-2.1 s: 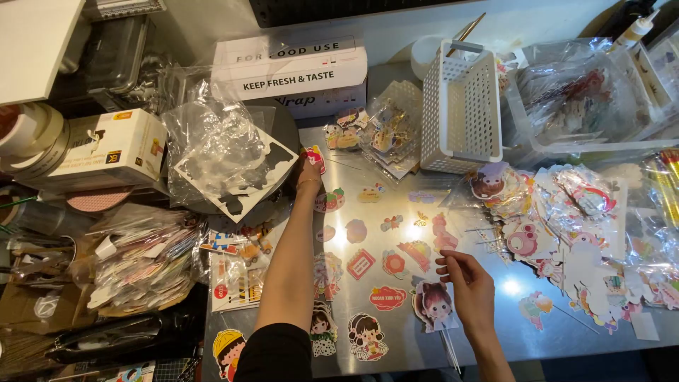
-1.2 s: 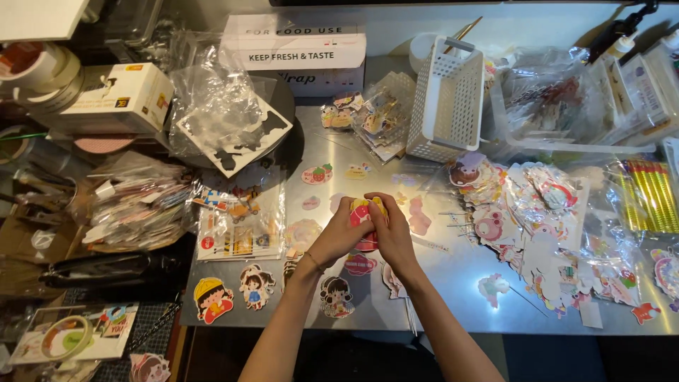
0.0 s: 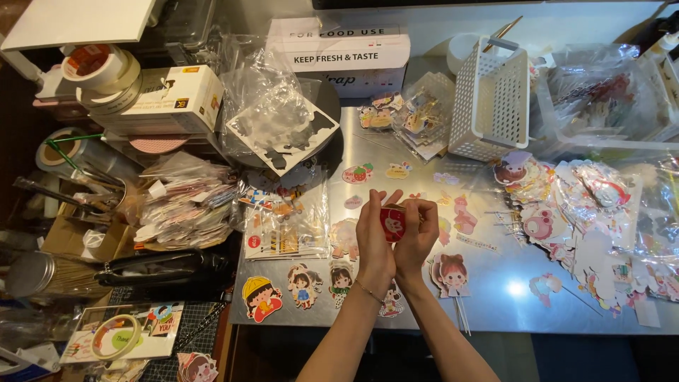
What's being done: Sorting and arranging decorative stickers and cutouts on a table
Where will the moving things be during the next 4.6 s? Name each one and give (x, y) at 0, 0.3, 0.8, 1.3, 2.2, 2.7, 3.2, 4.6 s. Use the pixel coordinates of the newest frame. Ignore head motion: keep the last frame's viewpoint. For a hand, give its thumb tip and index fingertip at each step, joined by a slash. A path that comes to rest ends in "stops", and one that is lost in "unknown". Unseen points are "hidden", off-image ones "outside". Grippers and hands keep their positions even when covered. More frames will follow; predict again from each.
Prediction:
stack of red lucky-bag stickers: (393, 222) (383, 201) (350, 150) (347, 145) stops
round pink cutout: (538, 223) (538, 223) (538, 223) (538, 223) (538, 223) (537, 226) (578, 237) hidden
left hand: (379, 204)/(372, 194) (374, 196)/(367, 188) (346, 172)/(333, 166) (341, 214)/(336, 201) (507, 238)/(508, 231) (513, 236)/(514, 225) (568, 234)/(551, 228) (496, 231)/(479, 223)
right hand: (412, 200)/(406, 207) (393, 179)/(391, 194) (353, 155)/(363, 141) (370, 144)/(368, 141) (579, 248)/(574, 241) (561, 233)/(570, 224) (589, 248)/(597, 247) (519, 225)/(518, 216)

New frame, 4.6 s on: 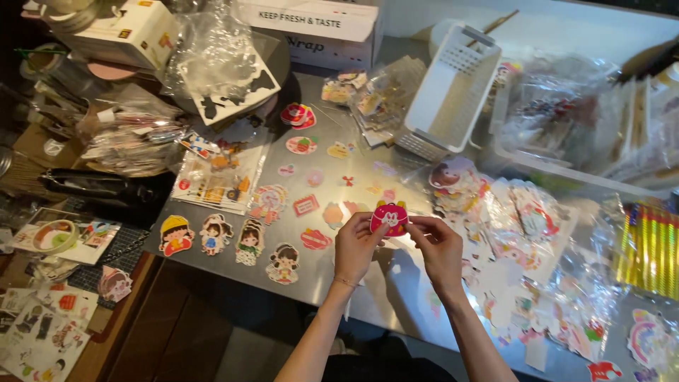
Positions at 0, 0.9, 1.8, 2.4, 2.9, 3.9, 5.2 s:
red lucky-bag sticker: (389, 219) (312, 118) hidden hidden hidden hidden hidden
red lucky-bag sticker: hidden hidden hidden hidden hidden (474, 183) (391, 180)
bagged Ferris wheel topper: hidden hidden hidden (521, 219) outside (676, 327) (676, 327)
left hand: (388, 226)/(379, 216) (315, 134)/(308, 112) (412, 210)/(418, 184) (502, 235)/(515, 225) (430, 206)/(437, 178) (447, 201)/(459, 180) (384, 192)/(379, 191)
right hand: (405, 225)/(411, 217) (322, 117)/(326, 113) (475, 221)/(481, 212) (538, 208)/(526, 219) outside (476, 194)/(478, 194) (395, 188)/(405, 181)

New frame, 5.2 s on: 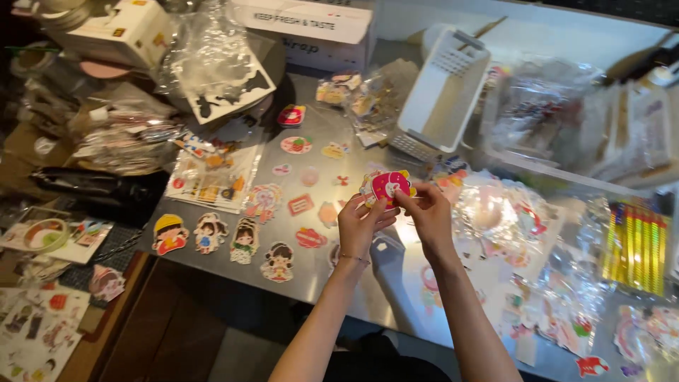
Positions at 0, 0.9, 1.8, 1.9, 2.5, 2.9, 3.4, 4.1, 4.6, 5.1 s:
red lucky-bag sticker: (392, 186) (281, 109) hidden hidden hidden hidden hidden hidden hidden hidden
Ferris wheel cutout: (370, 189) (242, 174) (273, 202) (267, 197) hidden hidden hidden hidden hidden hidden
stack of Ferris wheel cutouts: (262, 201) (262, 201) (262, 201) (262, 201) (274, 197) (284, 199) (265, 185) (272, 191) (263, 190) (271, 197)
left hand: (384, 198)/(379, 197) (237, 177)/(241, 182) unknown
right hand: (396, 194)/(406, 186) (291, 105)/(298, 104) (281, 203)/(291, 192) (272, 200)/(282, 188) (269, 213)/(287, 183) (274, 220)/(291, 187) (269, 194)/(275, 183) (271, 197)/(284, 184) (270, 190)/(278, 179) (493, 246)/(506, 236)

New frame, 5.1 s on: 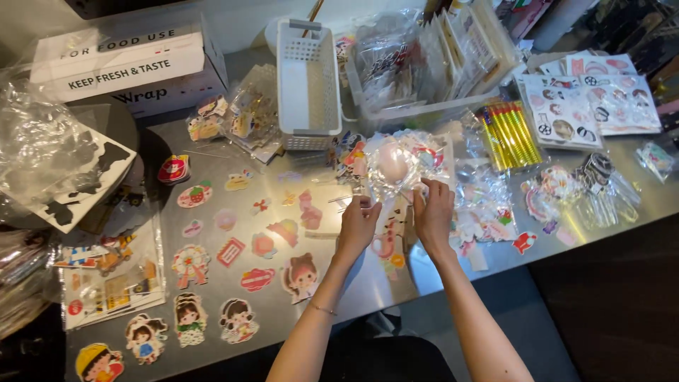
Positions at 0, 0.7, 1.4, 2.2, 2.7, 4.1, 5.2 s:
girl in lilac dress cutouts: (394, 164) (372, 162) (452, 173) (432, 220) (400, 234) (420, 222) (457, 215)
round Happy B-day topper: hidden (397, 175) (539, 155) stops
left hand: (377, 204)/(366, 202) (374, 185)/(367, 190) (425, 190)/(415, 189) (427, 217)/(419, 210) (397, 218)/(383, 207) (413, 199)/(400, 200) (422, 198)/(418, 196)
right hand: (414, 195)/(419, 181) (437, 188)/(435, 174) (533, 168)/(529, 162) (473, 190)/(446, 189) (462, 203)/(461, 194) (439, 209)/(432, 208) (476, 211)/(472, 213)

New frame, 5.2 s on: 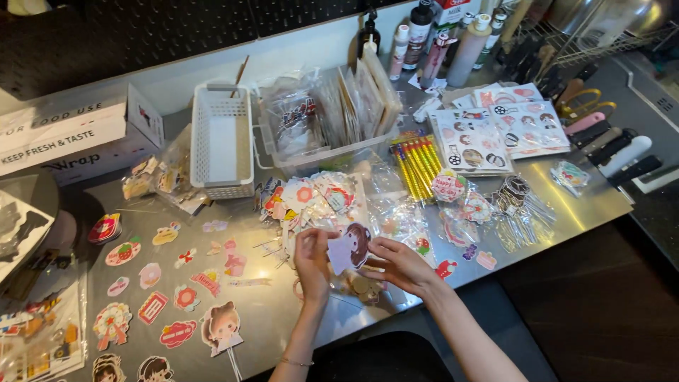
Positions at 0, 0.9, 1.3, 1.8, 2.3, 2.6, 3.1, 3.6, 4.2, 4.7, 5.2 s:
girl in lilac dress cutouts: (349, 248) (348, 213) (219, 279) (196, 371) (237, 333) (232, 321) (222, 324) stops
round Happy B-day topper: (448, 185) (448, 185) (448, 185) (448, 185) (448, 185) (448, 185) (448, 185) (448, 185) (444, 191) (443, 208) (358, 210)
small clear plastic sleeve: (453, 204) (453, 204) (453, 204) (453, 204) (453, 204) (453, 204) (453, 204) (453, 204) (447, 212) (448, 236) (362, 232)
left hand: (320, 234)/(318, 233) (314, 212)/(337, 213) (207, 285)/(210, 285) (158, 376)/(180, 373) (191, 377)/(196, 369) (211, 365)/(211, 356) (210, 352)/(205, 338) (211, 326)/(213, 313) (421, 244)/(420, 237) (449, 216)/(446, 217) (357, 254)/(353, 241)
right hand: (371, 243)/(372, 244) (368, 192)/(366, 191) (232, 273)/(237, 266) (204, 362)/(213, 353) (238, 328)/(247, 317) (234, 310)/(241, 302) (236, 312)/(243, 306) (305, 280)/(301, 279) (460, 192)/(473, 182) (473, 204)/(469, 199) (376, 210)/(375, 212)

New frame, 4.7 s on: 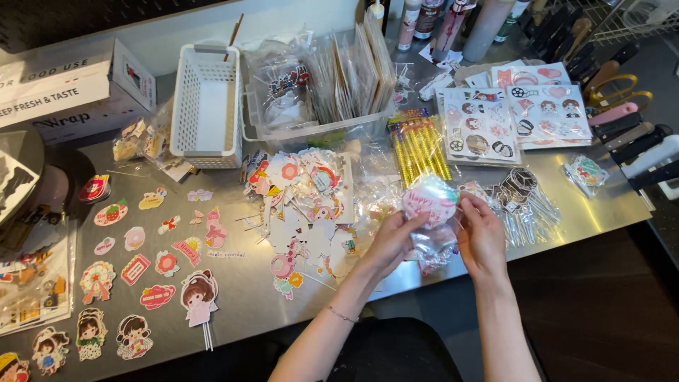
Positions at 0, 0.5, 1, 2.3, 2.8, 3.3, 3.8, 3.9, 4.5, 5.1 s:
round Happy B-day topper: (430, 202) (334, 196) (352, 198) (355, 192) (347, 192) (360, 197) (314, 184) (304, 189) (209, 299) (242, 274)
pink Happy Birthday banner topper: hidden hidden hidden hidden hidden hidden (325, 210) (302, 223) (169, 300) (126, 302)
small clear plastic sleeve: (433, 231) (324, 229) (350, 234) (334, 213) (331, 208) (366, 212) (525, 190) hidden hidden hidden
left hand: (432, 212)/(431, 212) (324, 245)/(321, 231) (330, 247)/(325, 243) (280, 213)/(282, 202) (301, 206)/(306, 205) (327, 195)/(359, 207) (311, 200)/(295, 198) (303, 205)/(277, 208) (182, 295)/(195, 286) (123, 304)/(126, 292)
right hand: (464, 200)/(461, 194) (353, 199)/(353, 201) (370, 208)/(373, 208) (368, 209)/(377, 191) (365, 205)/(370, 188) (384, 204)/(383, 189) (513, 184)/(549, 175) (488, 177)/(508, 168) (204, 294)/(212, 287) (233, 276)/(245, 267)

